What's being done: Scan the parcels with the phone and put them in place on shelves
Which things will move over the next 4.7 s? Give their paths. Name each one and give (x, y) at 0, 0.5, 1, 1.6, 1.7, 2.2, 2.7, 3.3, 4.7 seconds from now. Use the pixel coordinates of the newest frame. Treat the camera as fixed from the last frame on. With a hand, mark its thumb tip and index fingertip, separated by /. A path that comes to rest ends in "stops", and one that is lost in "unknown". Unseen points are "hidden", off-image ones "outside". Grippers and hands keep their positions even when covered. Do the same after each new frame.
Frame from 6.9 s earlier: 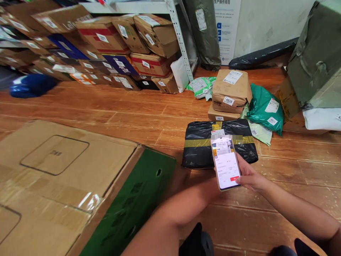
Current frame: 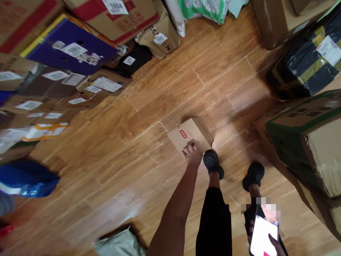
smartphone: hidden (273, 241) (272, 238) (265, 228) (264, 216) (239, 161) (223, 146) (221, 141) (225, 146)
small cardboard box with red print: (190, 137) (200, 134) (204, 131) (208, 127) (213, 123) (213, 125) stops
left hand: (201, 153)/(198, 146) (181, 135)/(181, 131) unknown

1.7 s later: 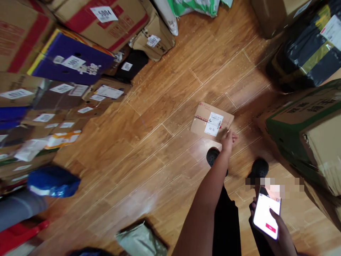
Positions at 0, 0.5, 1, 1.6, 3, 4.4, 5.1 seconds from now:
smartphone: (267, 213) (239, 160) (222, 146) (220, 141) (224, 146) (223, 149) (226, 149)
left hand: (226, 130)/(229, 133) (216, 136)/(196, 130) (232, 186)/(231, 187) (238, 191)/(236, 188) (239, 182)/(236, 179) stops
right hand: (269, 207)/(260, 197) (241, 164)/(240, 150) (229, 145)/(223, 140) (227, 138)/(221, 135) (225, 159)/(224, 139) (221, 169)/(222, 143) (227, 156)/(226, 143)

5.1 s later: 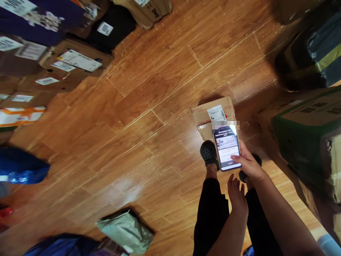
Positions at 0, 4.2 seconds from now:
smartphone: (227, 147) outside
large cardboard box with green side: (310, 139) (320, 128)
left hand: (236, 179)/(232, 175) (276, 114)/(280, 125)
right hand: (228, 156)/(228, 141) outside

